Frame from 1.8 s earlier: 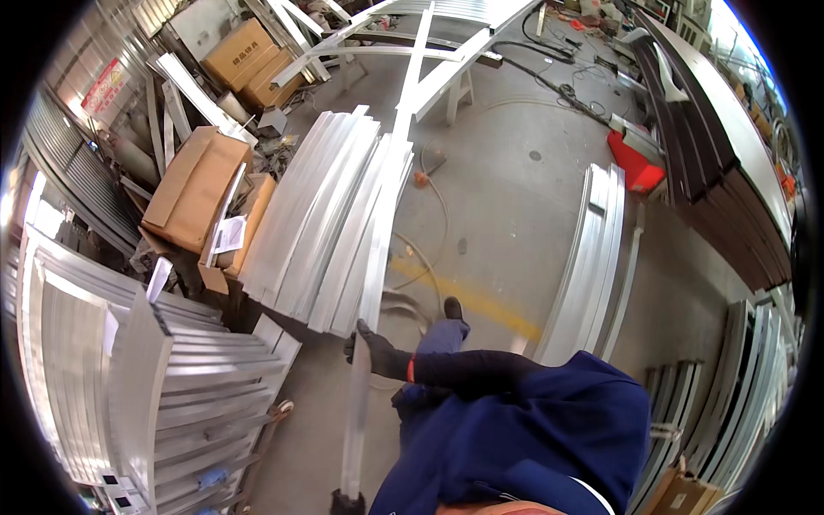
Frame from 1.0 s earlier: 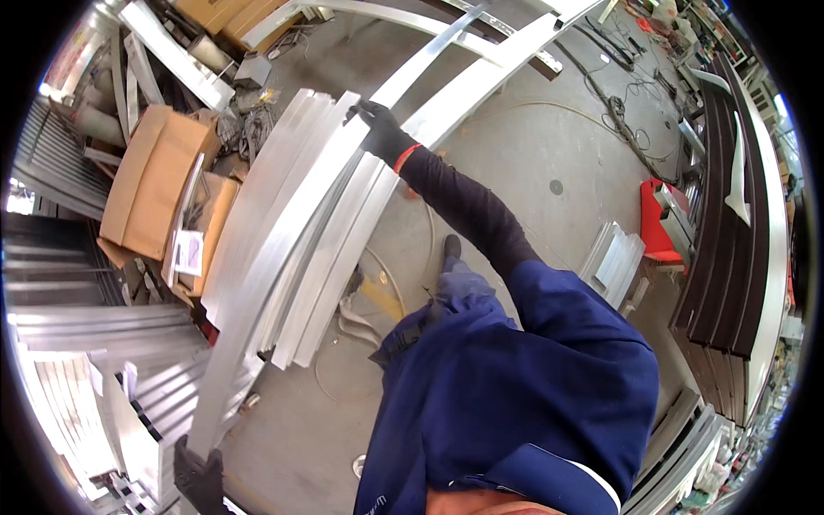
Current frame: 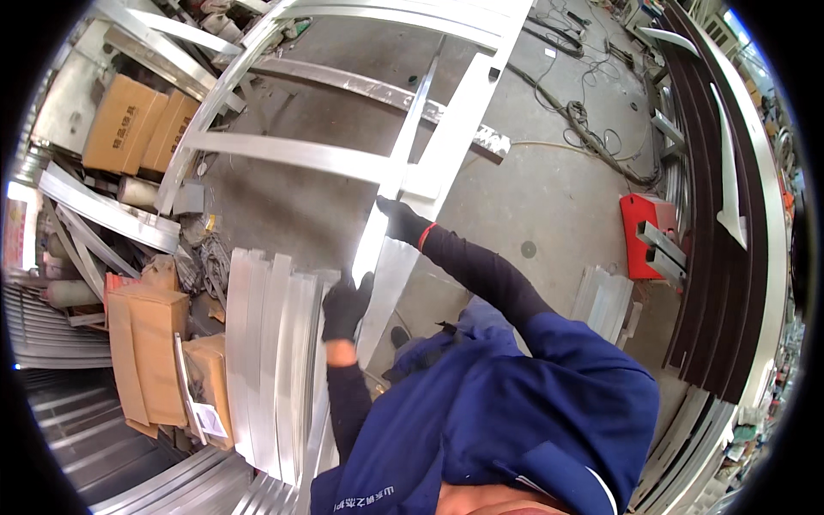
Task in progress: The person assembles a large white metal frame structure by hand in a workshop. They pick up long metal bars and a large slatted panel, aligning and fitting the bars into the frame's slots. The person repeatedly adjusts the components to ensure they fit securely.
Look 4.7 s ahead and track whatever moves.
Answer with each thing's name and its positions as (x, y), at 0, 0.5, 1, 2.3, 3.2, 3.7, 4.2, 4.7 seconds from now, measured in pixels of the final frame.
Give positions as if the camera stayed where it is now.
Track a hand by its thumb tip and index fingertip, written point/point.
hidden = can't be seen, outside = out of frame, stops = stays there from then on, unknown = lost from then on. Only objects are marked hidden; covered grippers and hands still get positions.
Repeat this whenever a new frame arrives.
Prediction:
long thin aluminum strip: (373, 232) (404, 160) (373, 164) (370, 185) stops
long thin aluminum strip: (376, 238) (429, 162) (455, 140) (441, 115) (457, 109) (464, 109) (453, 127) (456, 131)
left hand: (370, 280)/(345, 268) (405, 252)/(385, 262) (383, 144)/(370, 149) (451, 105)/(443, 105) (466, 100)/(457, 100) (471, 88)/(466, 86) (461, 117)/(455, 117) (461, 126)/(455, 125)
right hand: (378, 205)/(369, 208) (424, 142)/(421, 149) (445, 147)/(445, 153) (521, 77)/(516, 83) (531, 57)/(528, 61) (478, 63)/(464, 60) (461, 107)/(462, 106) (466, 126)/(461, 122)

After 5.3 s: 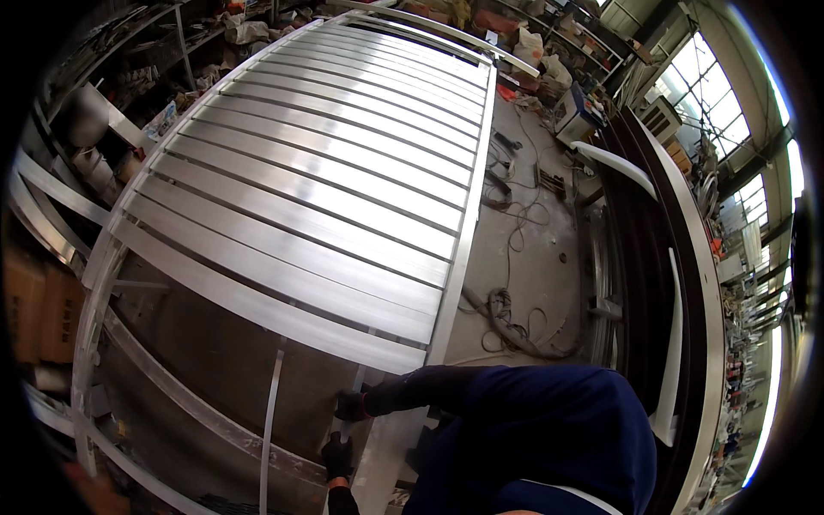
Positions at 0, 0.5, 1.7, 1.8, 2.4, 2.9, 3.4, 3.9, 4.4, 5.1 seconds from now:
long thin aluminum strip: (342, 438) (344, 439) (345, 476) (345, 479) (356, 469) (371, 450) (374, 449) (382, 452) (377, 444) hidden
left hand: (350, 437)/(339, 436) (350, 438)/(342, 439) (351, 478)/(340, 478) (353, 474)/(344, 472) (367, 457)/(354, 451) (382, 445)/(370, 439) (387, 448)/(372, 441) (394, 451)/(383, 439) (386, 436)/(378, 424) (471, 199)/(463, 193)
right hand: (363, 413)/(364, 405) (355, 417)/(355, 412) (390, 370)/(384, 364) (383, 398)/(374, 391) (387, 365)/(388, 363) (394, 413)/(387, 400) (399, 418)/(388, 404) (459, 398)/(453, 391) (528, 380)/(528, 384) (553, 249)/(550, 255)

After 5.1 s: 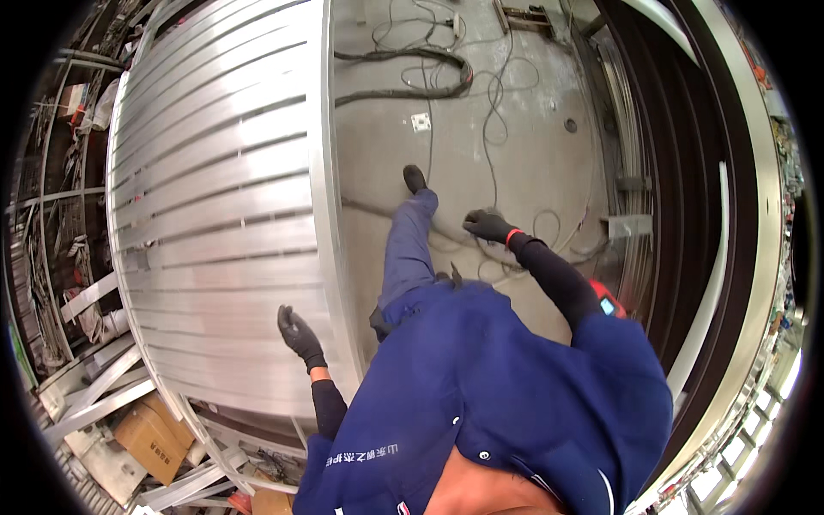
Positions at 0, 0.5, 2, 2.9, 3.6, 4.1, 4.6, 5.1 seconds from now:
left hand: (291, 317)/(283, 310) (369, 4)/(369, 2) outside outside outside outside outside outside
right hand: (464, 225)/(467, 223) (522, 135)/(526, 141) outside outside outside outside outside outside

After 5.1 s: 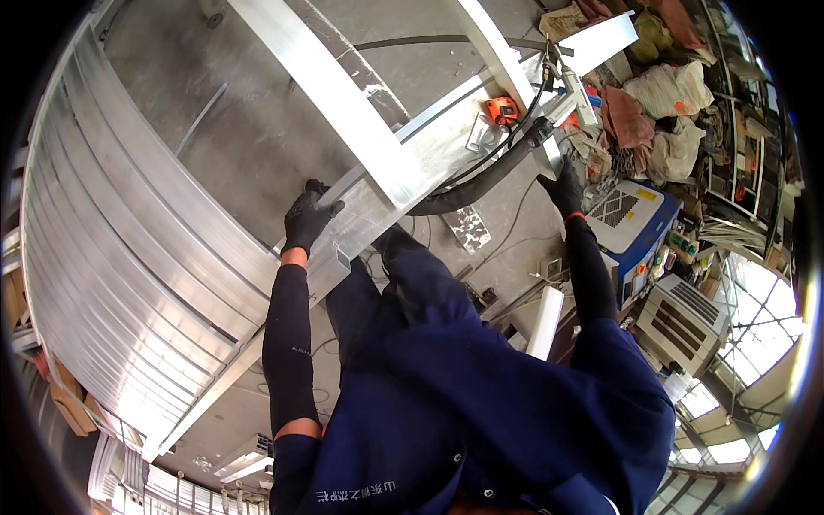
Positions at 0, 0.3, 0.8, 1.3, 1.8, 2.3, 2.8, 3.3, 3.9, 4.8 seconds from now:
long thin aluminum strip: (376, 154) (382, 147) (372, 161) (357, 176) (346, 188) (335, 195) (326, 204) (324, 208) stops
welding gun with black hose: (572, 97) (572, 97) (572, 97) (572, 97) (572, 97) (560, 105) (555, 105) (554, 100) (555, 106) (468, 75)
narrow aluminum square tube: (489, 45) (494, 41) (510, 33) (525, 35) (525, 46) (507, 27) stops
left hand: (341, 205)/(323, 192) (340, 205)/(316, 198) (332, 209)/(309, 212) (321, 220)/(300, 220) (321, 222)/(305, 215) (321, 220)/(303, 216) (325, 218)/(307, 214) (325, 218)/(309, 211) (320, 223)/(304, 214) (314, 228)/(300, 225)
right hand: (542, 176)/(565, 158) (544, 170)/(558, 163) (562, 155)/(574, 146) (576, 142)/(583, 136) (566, 142)/(583, 133) (512, 130)/(514, 136) (511, 132)/(512, 135) (505, 140)/(504, 128) (504, 136)/(508, 140) (439, 136)/(454, 131)

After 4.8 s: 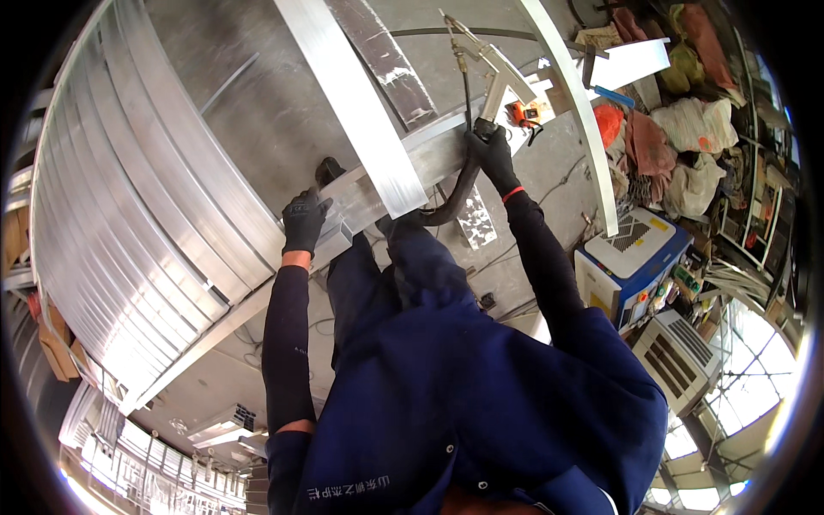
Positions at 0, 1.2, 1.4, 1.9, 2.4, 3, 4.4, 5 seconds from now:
long thin aluminum strip: (332, 188) (341, 184) (323, 188) (325, 186) (323, 192) (322, 192) (298, 221) hidden
welding gun with black hose: (501, 77) (549, 103) (521, 80) (529, 91) (522, 88) (523, 89) (487, 72) hidden
left hand: (323, 204)/(309, 198) (335, 200)/(325, 180) (332, 212)/(314, 186) (325, 200)/(317, 186) (333, 210)/(317, 187) (321, 199)/(314, 193) (313, 291)/(309, 279) (327, 369)/(330, 370)
right hand: (462, 134)/(479, 132) (526, 151)/(508, 138) (481, 126)/(484, 131) (485, 130)/(497, 127) (478, 128)/(495, 124) (475, 136)/(500, 126) (474, 167)/(491, 150) (267, 360)/(265, 355)

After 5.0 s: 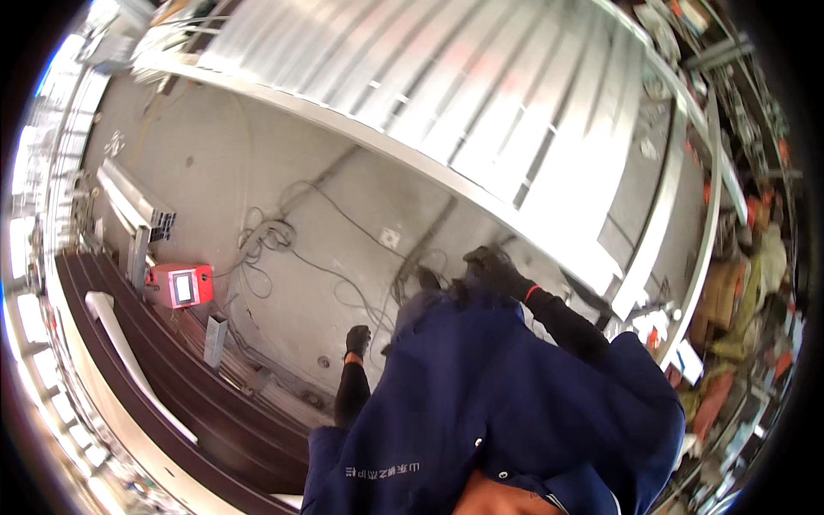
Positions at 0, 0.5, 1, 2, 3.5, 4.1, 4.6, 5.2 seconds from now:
long thin aluminum strip: hidden (171, 43) (171, 43) (176, 30) (190, 46) stops
left hand: (367, 329)/(368, 332) (302, 264)/(303, 264) (236, 227)/(242, 230) (157, 66)/(150, 63) (193, 48)/(197, 47) stops
right hand: (476, 265)/(471, 260) (324, 176)/(324, 178) (178, 119)/(179, 118) (198, 42)/(203, 33) (183, 77)/(184, 88) (192, 78)/(193, 87) (189, 76)/(187, 86) (195, 84)/(195, 94)

